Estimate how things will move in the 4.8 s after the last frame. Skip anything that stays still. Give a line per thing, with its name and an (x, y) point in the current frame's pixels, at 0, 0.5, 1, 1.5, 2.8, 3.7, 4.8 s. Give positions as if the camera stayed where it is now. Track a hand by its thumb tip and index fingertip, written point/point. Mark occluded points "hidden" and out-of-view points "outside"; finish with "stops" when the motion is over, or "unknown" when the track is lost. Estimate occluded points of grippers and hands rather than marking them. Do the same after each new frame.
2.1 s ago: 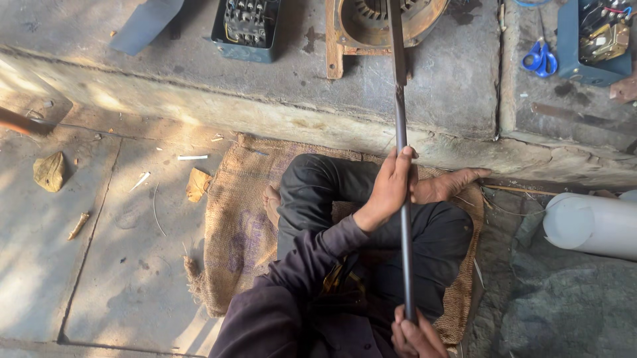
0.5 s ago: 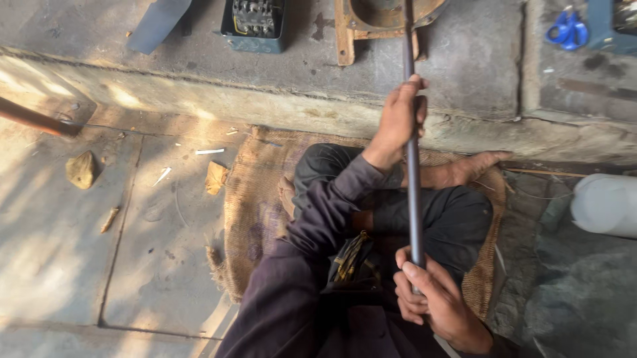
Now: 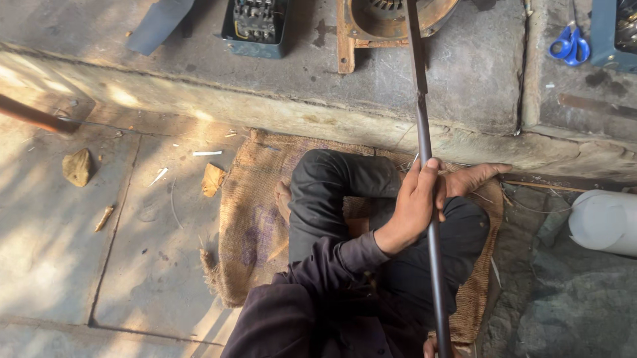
long metal file with pipe handle: (423, 119) (414, 89) (411, 115) (403, 66) (398, 8) (400, 57) (397, 53)
left hand: (429, 162)/(444, 171) (420, 110)/(435, 124) (418, 127)/(432, 137) (415, 79)/(430, 97) (406, 10)/(420, 28) (407, 69)/(418, 88) (405, 66)/(418, 85)
right hand: (426, 324)/(414, 323) (415, 293)/(403, 298) (415, 329)/(401, 328) (402, 278)/(387, 278) (392, 181)/(378, 187) (399, 273)/(388, 279) (389, 260)/(376, 263)

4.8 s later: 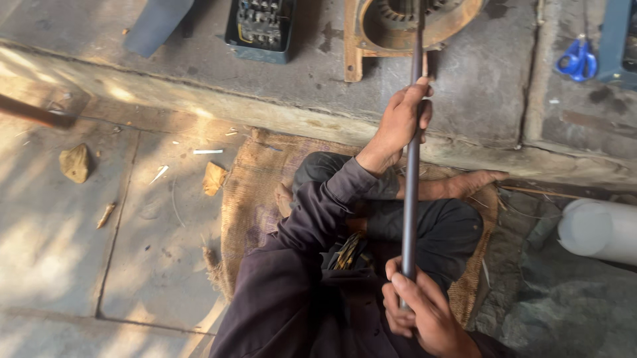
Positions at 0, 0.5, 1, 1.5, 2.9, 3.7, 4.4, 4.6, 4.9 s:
long metal file with pipe handle: (416, 68) (423, 79) (425, 64) (420, 36) (425, 104) (420, 61) (421, 111) (419, 66) (421, 77)
left hand: (422, 78)/(434, 97) (425, 99)/(438, 115) (428, 77)/(441, 95) (426, 49)/(435, 71) (428, 134)/(436, 147) (419, 70)/(428, 92) (422, 132)/(432, 150) (417, 80)/(426, 100) (422, 92)/(428, 113)
right hand: (399, 271)/(386, 273) (416, 277)/(401, 281) (440, 250)/(414, 253) (428, 209)/(406, 217) (437, 297)/(416, 309) (412, 259)/(395, 273) (421, 305)/(401, 311) (409, 250)/(393, 256) (416, 273)/(398, 277)

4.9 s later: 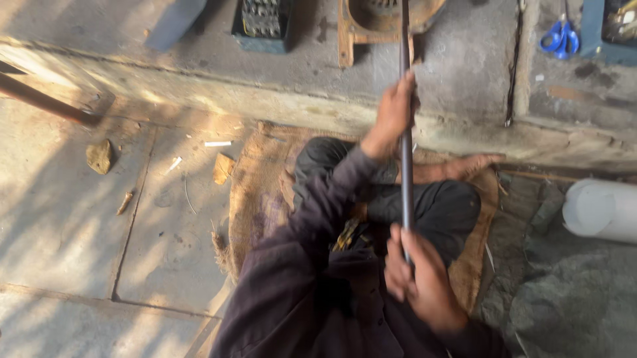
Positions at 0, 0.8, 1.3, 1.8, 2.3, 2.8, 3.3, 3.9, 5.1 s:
long metal file with pipe handle: (404, 54) (403, 35) (421, 138) (421, 140) (402, 79) (401, 57) (406, 45) (412, 64) (397, 56)
left hand: (409, 71)/(418, 93) (411, 45)/(419, 68) (429, 176)/(433, 190) (427, 172)/(433, 190) (405, 103)/(415, 122) (406, 76)/(416, 102) (415, 57)/(424, 92) (419, 84)/(426, 109) (410, 70)/(415, 98)
right hand: (409, 236)/(392, 242) (408, 199)/(392, 206) (439, 316)/(422, 327) (437, 325)/(428, 341) (403, 266)/(388, 278) (399, 233)/(385, 251) (418, 212)/(401, 219) (422, 240)/(407, 251) (390, 225)/(377, 240)

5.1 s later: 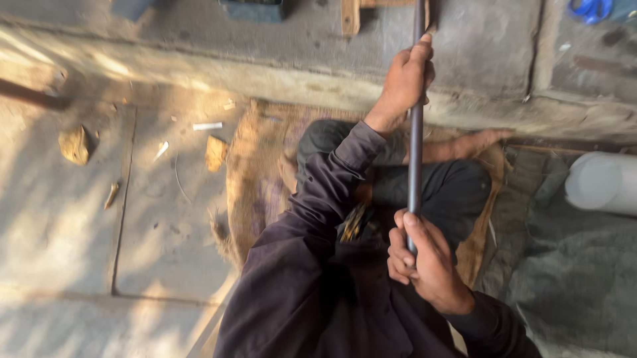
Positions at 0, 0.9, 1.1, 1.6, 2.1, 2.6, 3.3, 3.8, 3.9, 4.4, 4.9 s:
long metal file with pipe handle: (419, 22) (435, 130) (439, 163) (451, 155) (466, 166) (475, 170) (487, 173) (475, 167) (473, 159) (455, 124) (477, 112)
left hand: (430, 37)/(433, 70) (444, 177)/(446, 189) (450, 214)/(452, 222) (455, 201)/(461, 203) (463, 203)/(466, 206) (462, 204)/(467, 207) (470, 203)/(480, 207) (468, 197)/(479, 202) (466, 195)/(476, 198) (461, 179)/(464, 180) (475, 157)/(480, 164)
right hand: (410, 217)/(395, 232) (440, 302)/(432, 311) (443, 288)/(448, 302) (454, 228)/(459, 245) (463, 225)/(468, 228) (466, 226)/(472, 225) (468, 227)/(472, 228) (460, 216)/(468, 216) (460, 218)/(467, 222) (457, 218)/(455, 222) (484, 250)/(470, 252)

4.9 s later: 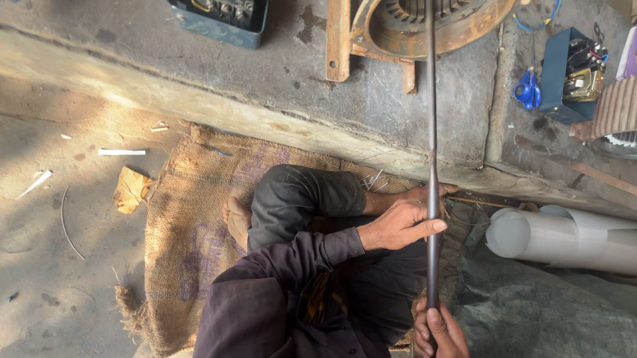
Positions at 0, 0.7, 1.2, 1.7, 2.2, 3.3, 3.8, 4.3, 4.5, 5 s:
long metal file with pipe handle: (433, 174) (423, 157) (412, 137) (420, 122) (426, 85) (413, 111) (421, 130) (430, 93) stops
left hand: (441, 226)/(438, 229) (452, 293)/(432, 273) (438, 251)/(426, 236) (425, 233)/(406, 218) (420, 187)/(399, 176) (414, 216)/(394, 204) (414, 231)/(394, 220) (418, 190)/(397, 180) (419, 193)/(393, 186) (419, 193)/(399, 180)
right hand: (433, 309)/(418, 308) (428, 314)/(402, 297) (396, 293)/(377, 288) (394, 312)/(371, 298) (392, 276)/(369, 267) (378, 309)/(361, 301) (381, 334)/(363, 326) (380, 293)/(359, 280) stops

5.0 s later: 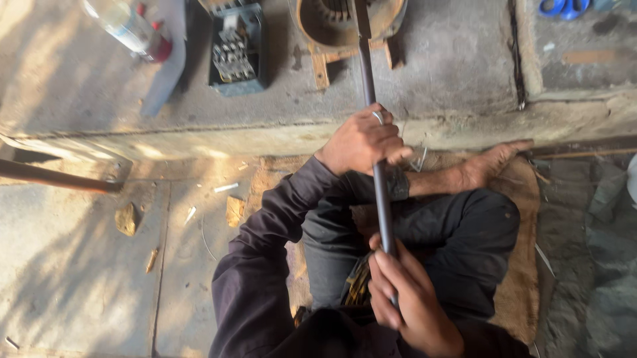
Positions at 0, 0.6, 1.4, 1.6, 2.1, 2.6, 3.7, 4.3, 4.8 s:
long metal file with pipe handle: (365, 62) (371, 90) (371, 75) (371, 71) (365, 35) (375, 79) (368, 46) (370, 60) (368, 70)
left hand: (409, 149)/(393, 145) (417, 193)/(400, 183) (421, 164)/(400, 161) (420, 158)/(400, 155) (412, 105)/(396, 101) (416, 182)/(409, 170) (412, 119)/(391, 118) (412, 141)/(392, 138) (415, 151)/(394, 148)
right hand: (382, 248)/(363, 240) (388, 309)/(374, 297) (398, 279)/(382, 266) (399, 267)/(384, 257) (394, 199)/(382, 197) (398, 292)/(385, 283) unknown

